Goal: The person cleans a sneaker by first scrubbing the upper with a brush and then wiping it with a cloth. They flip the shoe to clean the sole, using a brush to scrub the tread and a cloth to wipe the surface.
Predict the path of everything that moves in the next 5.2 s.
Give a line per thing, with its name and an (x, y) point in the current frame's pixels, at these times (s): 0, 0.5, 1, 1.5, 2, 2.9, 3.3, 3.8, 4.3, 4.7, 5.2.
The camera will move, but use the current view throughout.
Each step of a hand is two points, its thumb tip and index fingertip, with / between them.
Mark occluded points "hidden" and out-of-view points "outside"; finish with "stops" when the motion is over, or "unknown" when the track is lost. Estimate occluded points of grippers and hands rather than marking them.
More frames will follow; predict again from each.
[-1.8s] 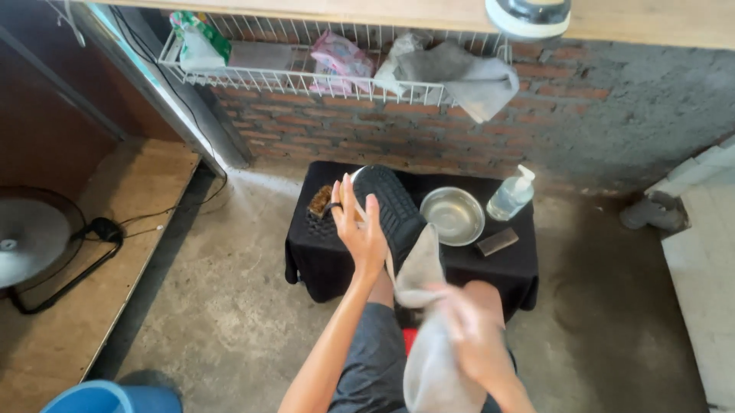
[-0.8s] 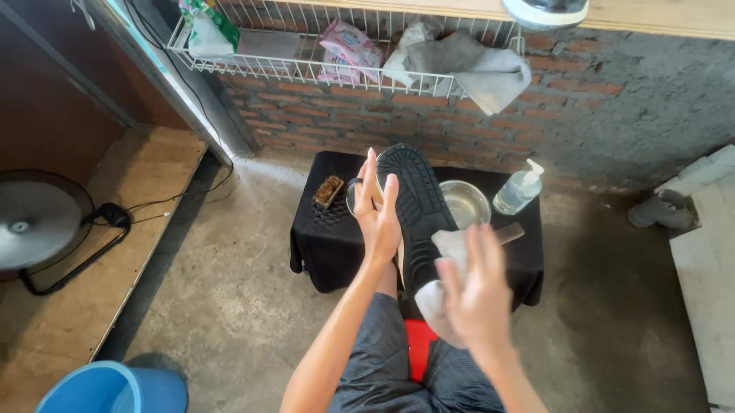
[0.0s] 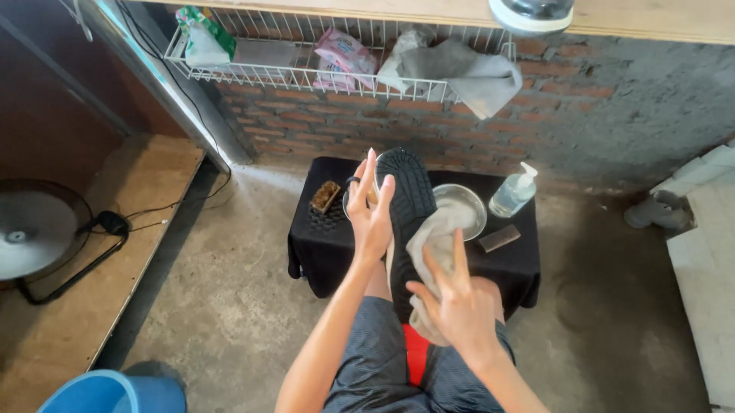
black-soled gold and white sneaker: (407, 224) (407, 227) (398, 226) (396, 221) (393, 217) (393, 225) (393, 214) (404, 216) (378, 212) (389, 227) (404, 210)
light grey wiping cloth: (436, 262) (440, 294) (439, 293) (427, 304) (417, 292) (452, 310) (429, 286) (423, 296) (438, 342) (467, 368) (424, 331)
left hand: (388, 179)/(370, 152) (378, 179)/(360, 154) (370, 173)/(350, 146) (362, 171)/(344, 146) (364, 169)/(345, 142) (361, 172)/(341, 145) (358, 166)/(337, 141) (370, 171)/(351, 147) (327, 158)/(308, 139) (343, 172)/(326, 152) (359, 163)/(334, 144)
right hand: (407, 284)/(423, 250) (445, 283)/(451, 257) (434, 285)/(450, 253) (404, 321)/(418, 273) (399, 303)/(412, 261) (466, 290)/(471, 280) (410, 297)/(422, 260) (402, 273)/(434, 222) (442, 324)/(456, 297) (469, 362)/(475, 332) (405, 354)/(411, 333)

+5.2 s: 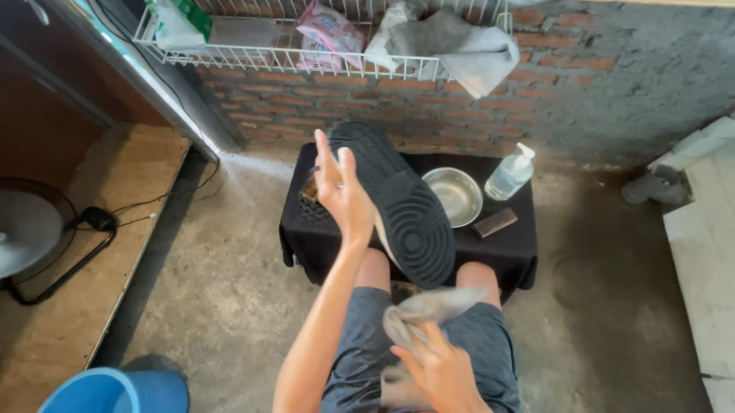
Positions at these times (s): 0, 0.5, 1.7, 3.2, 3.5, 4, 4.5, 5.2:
black-soled gold and white sneaker: (394, 203) (395, 204) (403, 228) (421, 247) (422, 243) (388, 227) (396, 230) (439, 253)
light grey wiping cloth: (419, 325) (421, 307) (437, 359) (454, 349) stops
dark rectangular scrub brush: (495, 223) (495, 223) (495, 223) (495, 223) (495, 223) (492, 227) (462, 196) (503, 195)
left hand: (344, 155)/(316, 134) (345, 164)/(318, 142) (372, 182)/(348, 158) (422, 217)/(409, 250) (415, 224)/(404, 246) (364, 217)/(358, 239) (346, 246)/(372, 240) (399, 275)/(401, 282)
right hand: (400, 348)/(405, 327) (400, 319)/(425, 315) (445, 355)/(456, 324) (435, 262)/(440, 226) (434, 262)/(444, 225) (477, 239)/(499, 211) (447, 210)/(463, 184) (512, 192)/(485, 191)

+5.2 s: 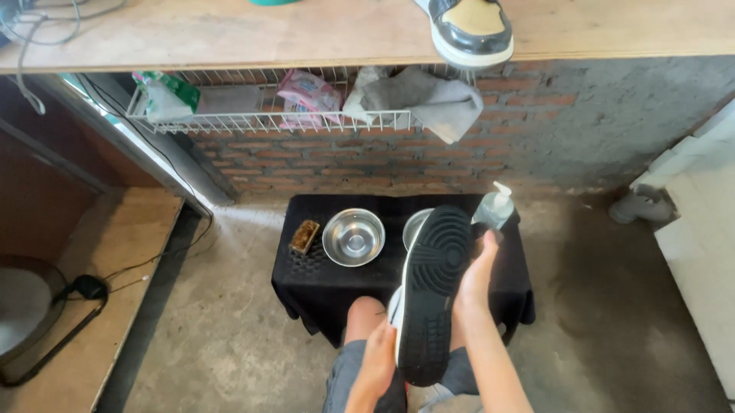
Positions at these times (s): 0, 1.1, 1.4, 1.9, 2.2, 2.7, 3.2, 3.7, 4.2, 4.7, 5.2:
black-soled gold and white sneaker: (430, 295) (393, 301) (392, 302) (386, 300) (388, 303) (387, 302) (396, 310) (402, 323) (409, 323) (402, 319) (410, 315)
dark rectangular scrub brush: (482, 234) (452, 224) (439, 232) (434, 231) (433, 232) (444, 212) (404, 286) (416, 289) (423, 247) (405, 288) (421, 240)
left hand: (391, 321)/(394, 328) (378, 305)/(371, 274) (375, 306)/(365, 274) (370, 306)/(358, 272) (372, 308)/(360, 272) (372, 310)/(361, 272) (384, 313)/(374, 274) (396, 318)/(393, 275) (399, 316)/(398, 273) (393, 313)/(390, 266) (401, 311)/(397, 264)
right hand: (489, 231)/(465, 230) (436, 222)/(451, 211) (424, 244)/(437, 222) (420, 239)/(435, 217) (421, 234)/(437, 210) (429, 223)/(449, 198) (399, 323)/(408, 248) (413, 309)/(413, 240) (417, 286)/(415, 222) (401, 316)/(398, 242) (412, 278)/(416, 214)

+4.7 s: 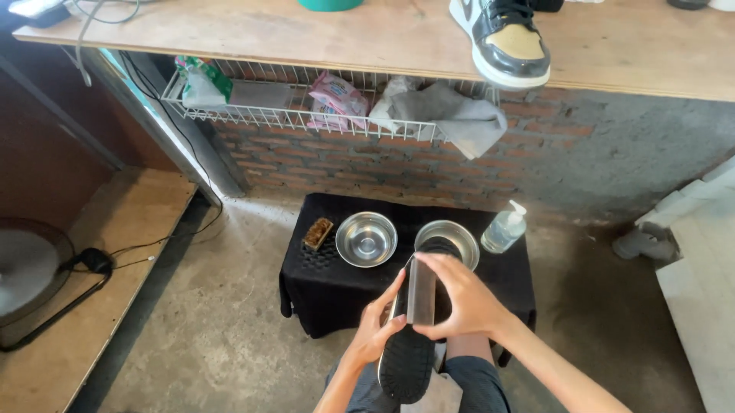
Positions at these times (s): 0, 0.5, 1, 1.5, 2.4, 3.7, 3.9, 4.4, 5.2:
black-soled gold and white sneaker: (415, 321) (423, 318) (422, 322) (427, 316) (429, 317) (429, 307) (428, 312) (421, 319) (432, 322)
light grey wiping cloth: (436, 394) (436, 394) (436, 394) (436, 394) (436, 394) outside stops
dark rectangular scrub brush: (421, 291) (440, 247) (435, 280) (442, 256) (431, 269) (419, 266) (422, 272) (438, 247) (450, 244)
left hand: (407, 314)/(406, 269) (415, 313)/(413, 269) (416, 312)/(414, 265) (421, 311)/(418, 268) (416, 307)/(411, 266) (406, 306)/(400, 260) (407, 309)/(401, 264) (407, 315)/(404, 272) (418, 318)/(412, 272)
right hand: (415, 318)/(417, 247) (428, 283)/(437, 222) (426, 299)/(437, 235) (428, 284)/(443, 228) (420, 310)/(441, 225) outside/(487, 383) (462, 371)/(477, 303) (421, 283)/(431, 222) (432, 279)/(445, 215)

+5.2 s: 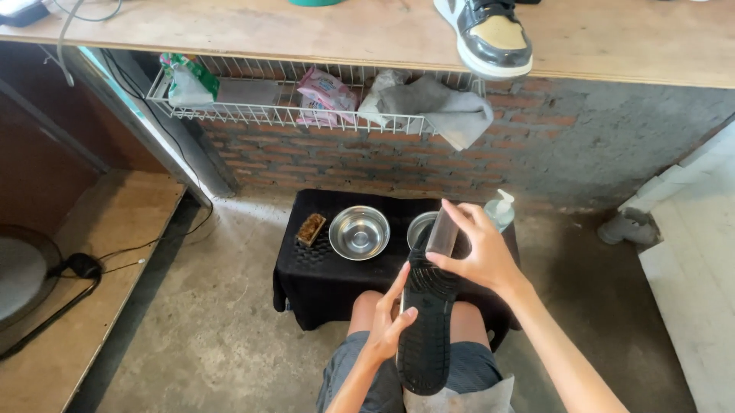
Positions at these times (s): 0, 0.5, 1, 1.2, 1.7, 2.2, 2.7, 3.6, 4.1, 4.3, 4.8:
dark rectangular scrub brush: (443, 232) (424, 254) (434, 248) (434, 240) (425, 248) (452, 209) (424, 253) (451, 216) (439, 223) (436, 230) (443, 218)
left hand: (415, 305)/(407, 261) (416, 305)/(406, 261) (418, 312)/(407, 267) (419, 307)/(407, 261) (412, 304)/(401, 259) (417, 310)/(405, 264) (418, 310)/(405, 265) (416, 311)/(406, 266) (411, 306)/(399, 261) (411, 306)/(400, 262) (402, 298)/(396, 258)
right hand: (427, 266)/(438, 204) (414, 274)/(432, 212) (423, 269)/(437, 213) (422, 258)/(448, 205) (416, 275)/(423, 213) (433, 232)/(458, 190) (415, 267)/(435, 211) (431, 238)/(451, 190) (421, 243)/(446, 191) (420, 254)/(439, 198) (422, 245)/(442, 191)

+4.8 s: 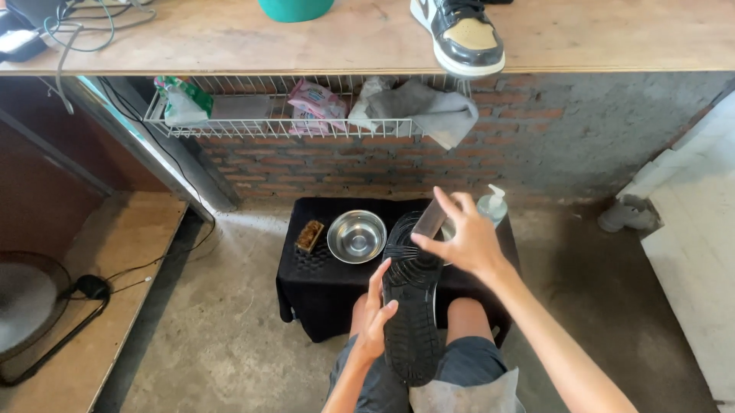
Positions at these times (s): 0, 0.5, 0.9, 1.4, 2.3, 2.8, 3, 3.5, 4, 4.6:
dark rectangular scrub brush: (431, 219) (405, 258) (401, 267) (409, 265) (440, 226) (421, 254) (445, 215) (430, 253) (429, 256) (437, 263)
right hand: (411, 246)/(429, 192) (395, 280)/(406, 218) (395, 289)/(404, 223) (399, 296)/(399, 226) (428, 261)/(438, 199) (411, 284)/(420, 213) (428, 250)/(437, 189) (422, 279)/(429, 211) (422, 283)/(424, 219) (430, 290)/(435, 223)

